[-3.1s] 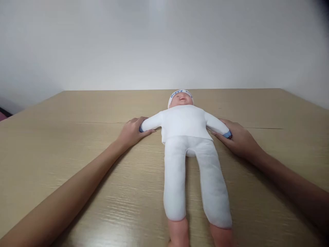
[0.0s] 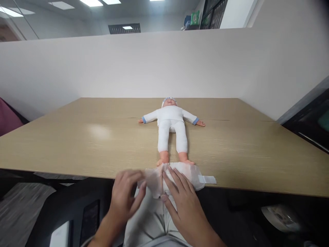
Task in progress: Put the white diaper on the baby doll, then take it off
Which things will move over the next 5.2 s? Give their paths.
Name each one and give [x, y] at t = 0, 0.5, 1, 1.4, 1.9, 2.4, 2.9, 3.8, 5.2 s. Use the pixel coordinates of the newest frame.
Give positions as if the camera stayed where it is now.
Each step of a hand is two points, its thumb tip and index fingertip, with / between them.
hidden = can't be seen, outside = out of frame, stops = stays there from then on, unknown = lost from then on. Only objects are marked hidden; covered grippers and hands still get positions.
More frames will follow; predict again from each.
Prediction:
baby doll in white outfit: [171, 121] [171, 121] [170, 120] [172, 113] [168, 111] [168, 111] [170, 120] [168, 121] [167, 117]
white diaper with orange print: [170, 187] [174, 190] [172, 185] [175, 174] [173, 159] [170, 143] [170, 143] [170, 143] [169, 122]
left hand: [142, 181]/[147, 175] [164, 162]/[188, 152] [179, 146]/[187, 142] [179, 121]/[184, 111] [176, 118]/[182, 109] [180, 123]/[184, 113] [165, 140]/[169, 132] [154, 147]/[162, 144] [163, 109]/[160, 115]
right hand: [165, 195]/[162, 174] [165, 195]/[162, 173] [166, 184]/[162, 163] [164, 150]/[162, 139] unknown

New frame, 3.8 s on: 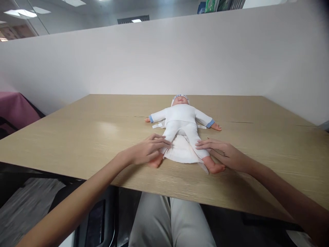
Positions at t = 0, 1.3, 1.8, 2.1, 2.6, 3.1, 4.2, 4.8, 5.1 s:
white diaper with orange print: [181, 149] [181, 123] [180, 124] [181, 128] [179, 130] [177, 132] stops
left hand: [163, 154]/[173, 150] [174, 107]/[170, 114] [174, 109]/[171, 117] [173, 112]/[171, 119] [171, 106]/[172, 110] [202, 128]/[196, 124] [198, 126]/[198, 114] [196, 126]/[197, 116] [195, 129]/[198, 116]
right hand: [208, 150]/[197, 149] [189, 112]/[187, 115] [189, 113]/[185, 116] [190, 115]/[186, 121] [203, 132]/[203, 130] [201, 132]/[207, 135] unknown

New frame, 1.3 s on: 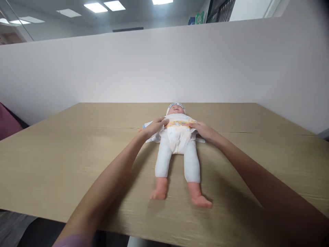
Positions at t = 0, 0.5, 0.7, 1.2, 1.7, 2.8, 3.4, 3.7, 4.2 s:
white diaper with orange print: [178, 137] [178, 138] [178, 143] [177, 145] [174, 147] [177, 148] stops
left hand: [170, 120]/[166, 127] [170, 122]/[167, 130] [169, 127]/[167, 134] [167, 119]/[167, 123] [203, 143]/[195, 139] [198, 143]/[197, 127] [195, 143]/[196, 129] stops
right hand: [186, 125]/[185, 128] [187, 126]/[183, 129] [188, 128]/[184, 134] [203, 147]/[203, 144] [200, 147]/[207, 149] unknown

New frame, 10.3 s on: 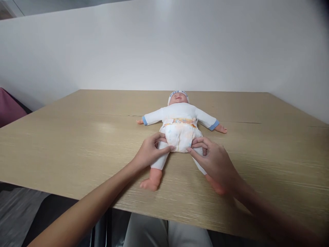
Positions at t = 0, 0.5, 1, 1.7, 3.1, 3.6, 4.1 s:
baby doll in white outfit: [179, 128] [179, 128] [179, 128] [179, 128] outside outside outside
white diaper with orange print: [180, 135] [180, 136] [180, 136] [180, 135] hidden outside outside
left hand: [175, 148]/[170, 142] [174, 139]/[171, 143] [173, 139]/[171, 143] [157, 138]/[156, 136] outside/[141, 221] unknown
right hand: [188, 148]/[192, 147] [186, 145]/[188, 148] [187, 144]/[191, 147] [206, 150]/[207, 143] [299, 209]/[270, 166] outside outside

